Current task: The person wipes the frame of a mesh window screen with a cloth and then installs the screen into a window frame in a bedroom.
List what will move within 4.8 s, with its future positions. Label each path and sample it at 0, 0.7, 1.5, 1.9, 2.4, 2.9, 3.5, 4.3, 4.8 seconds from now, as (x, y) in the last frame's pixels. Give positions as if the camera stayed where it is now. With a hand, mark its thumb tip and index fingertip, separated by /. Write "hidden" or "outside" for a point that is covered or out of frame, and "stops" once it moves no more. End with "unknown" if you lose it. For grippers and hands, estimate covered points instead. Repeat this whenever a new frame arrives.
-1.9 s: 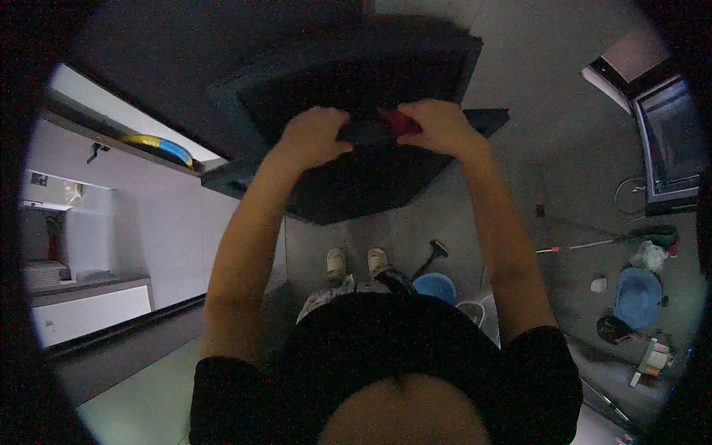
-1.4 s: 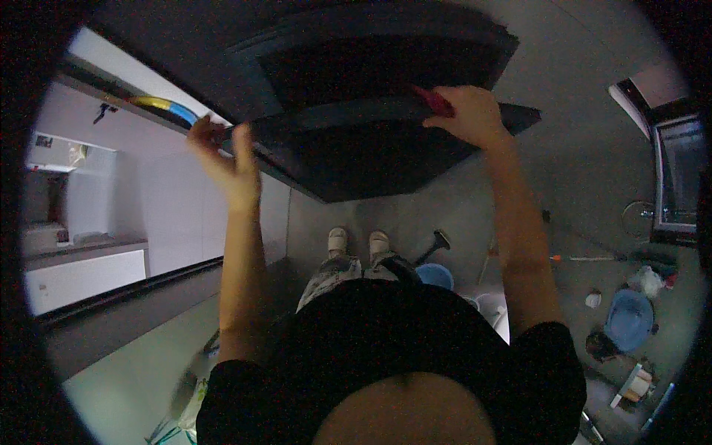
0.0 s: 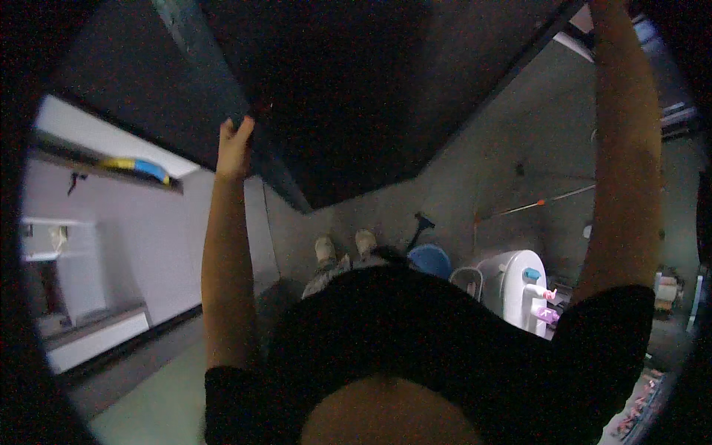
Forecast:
black-framed mesh window screen: (356, 78) (484, 30) (594, 62) (601, 119) (590, 141) (609, 128) (518, 93) (443, 66) (422, 60)
red cloth: hidden (614, 54) (526, 199) (585, 227) (621, 238) (627, 264) (604, 190) (454, 207) (439, 195)
left hand: (252, 118)/(249, 115) (394, 37)/(388, 42) (611, 139)/(594, 120) (573, 119)/(566, 97) (499, 23)/(479, 26) outside outside unknown

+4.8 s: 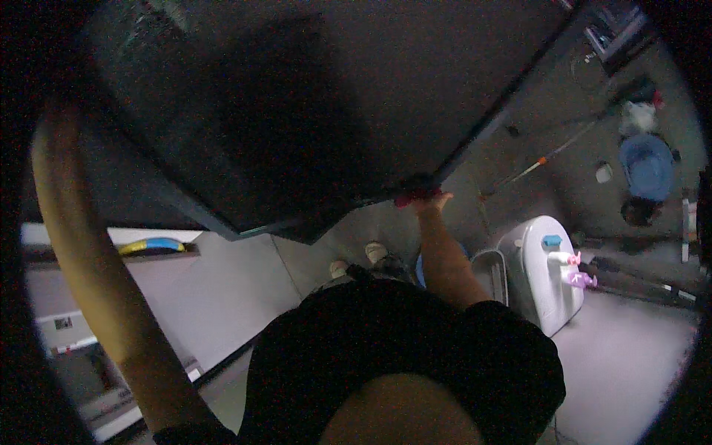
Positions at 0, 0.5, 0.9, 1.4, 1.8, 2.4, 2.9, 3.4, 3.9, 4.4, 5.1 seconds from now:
black-framed mesh window screen: (311, 83) (262, 88) (213, 102) (165, 142) (165, 186) (132, 230) (122, 275) (148, 296) (173, 313) (173, 367) (190, 367)
red cloth: (416, 194) (393, 199) (365, 204) (335, 207) (334, 219) (291, 202) (262, 226) (258, 225) (248, 239) (250, 239) (244, 237)
right hand: (408, 200)/(423, 186) (420, 180)/(406, 179) (384, 166)/(365, 167) (343, 167)/(322, 177) (324, 201)/(328, 193) (277, 174)/(269, 183) (240, 208)/(237, 216) (234, 217)/(234, 225) (223, 239)/(227, 247) (225, 242)/(228, 251) (222, 248)/(225, 252)

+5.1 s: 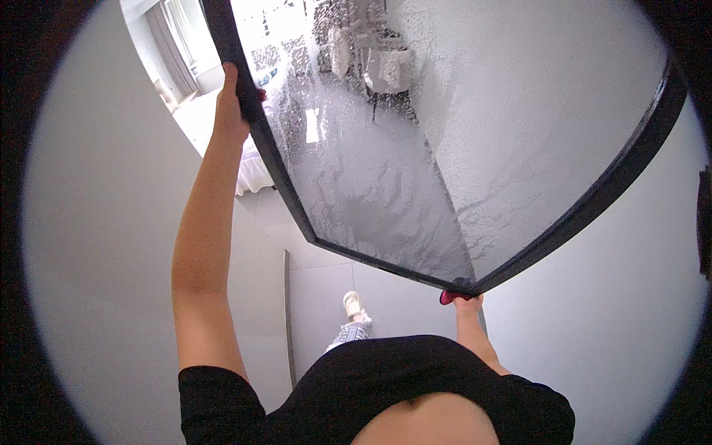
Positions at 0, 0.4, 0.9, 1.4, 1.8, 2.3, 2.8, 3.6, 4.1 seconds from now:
black-framed mesh window screen: (434, 122) (447, 116) (446, 82) (416, 65) (415, 55) (368, 30) (347, 14) (276, 14) (264, 17)
red cloth: (453, 295) (449, 298) (446, 252) (408, 216) (398, 188) (363, 125) (351, 93) (312, 65) (297, 58)
left hand: (227, 65)/(252, 77) (256, 28)/(277, 42) (298, 5)/(312, 19) (317, 7)/(327, 13) (327, 1)/(337, 4) outside outside (227, 7)/(227, 11) (220, 9)/(219, 14)
right hand: (480, 286)/(475, 281) (480, 292)/(475, 284) (474, 249)/(465, 240) (435, 214)/(434, 207) (418, 185)/(420, 183) (382, 123)/(382, 121) (366, 88)/(365, 87) (320, 58)/(315, 56) (305, 51)/(302, 50)

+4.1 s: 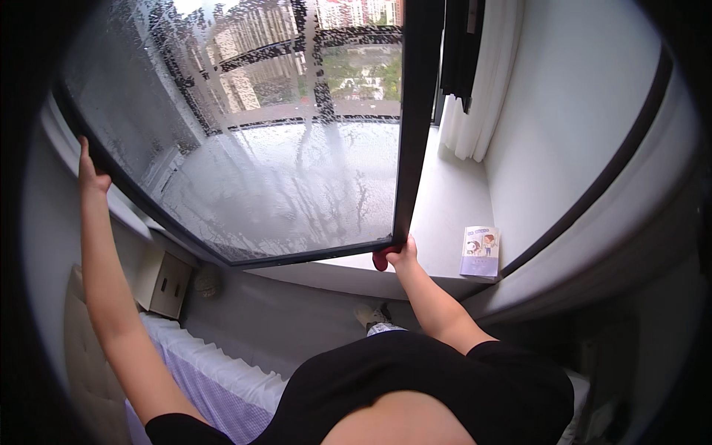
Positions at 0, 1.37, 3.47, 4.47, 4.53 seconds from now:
black-framed mesh window screen: (261, 117) (306, 76) (301, 33) (299, 72) (303, 75)
red cloth: (385, 257) (381, 167) (365, 154) (360, 159) (360, 159)
left hand: (82, 134)/(100, 134) (241, 24)/(227, 31) (224, 39)/(227, 47) (232, 24)/(231, 32) (234, 24)/(232, 32)
right hand: (405, 230)/(396, 226) (391, 164)/(401, 170) (370, 151)/(364, 161) (383, 224)/(405, 223) (382, 224)/(405, 223)

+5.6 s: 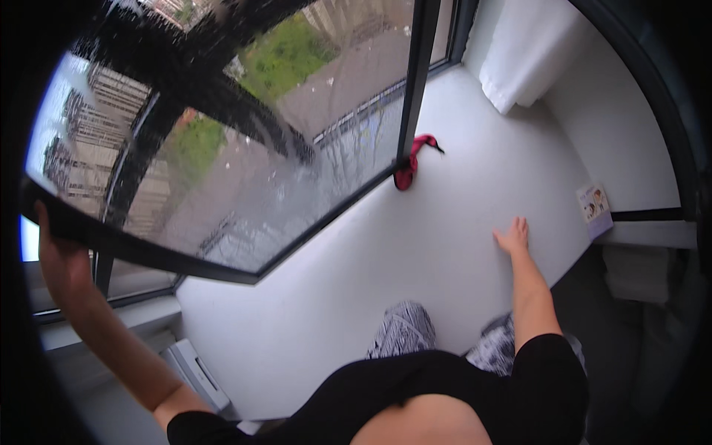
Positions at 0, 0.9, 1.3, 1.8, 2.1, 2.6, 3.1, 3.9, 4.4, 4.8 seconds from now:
black-framed mesh window screen: (228, 111) (213, 119) (214, 76) hidden hidden hidden hidden hidden hidden hidden
right hand: (497, 230)/(518, 218) (346, 212)/(340, 221) (358, 207)/(350, 218) (378, 152)/(367, 171) (383, 102)/(368, 129) outside/(322, 20) outside/(337, 3) outside outside/(322, 9) (347, 2)/(329, 12)

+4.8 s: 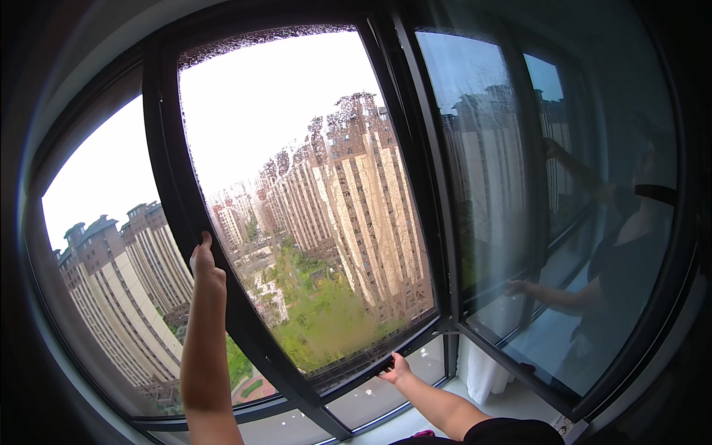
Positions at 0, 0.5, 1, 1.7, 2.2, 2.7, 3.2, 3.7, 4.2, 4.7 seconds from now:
right hand: (392, 353)/(385, 354) (393, 350)/(386, 352) (395, 348)/(387, 348) (393, 345)/(383, 345) (394, 343)/(386, 344) (388, 343)/(379, 343) stops

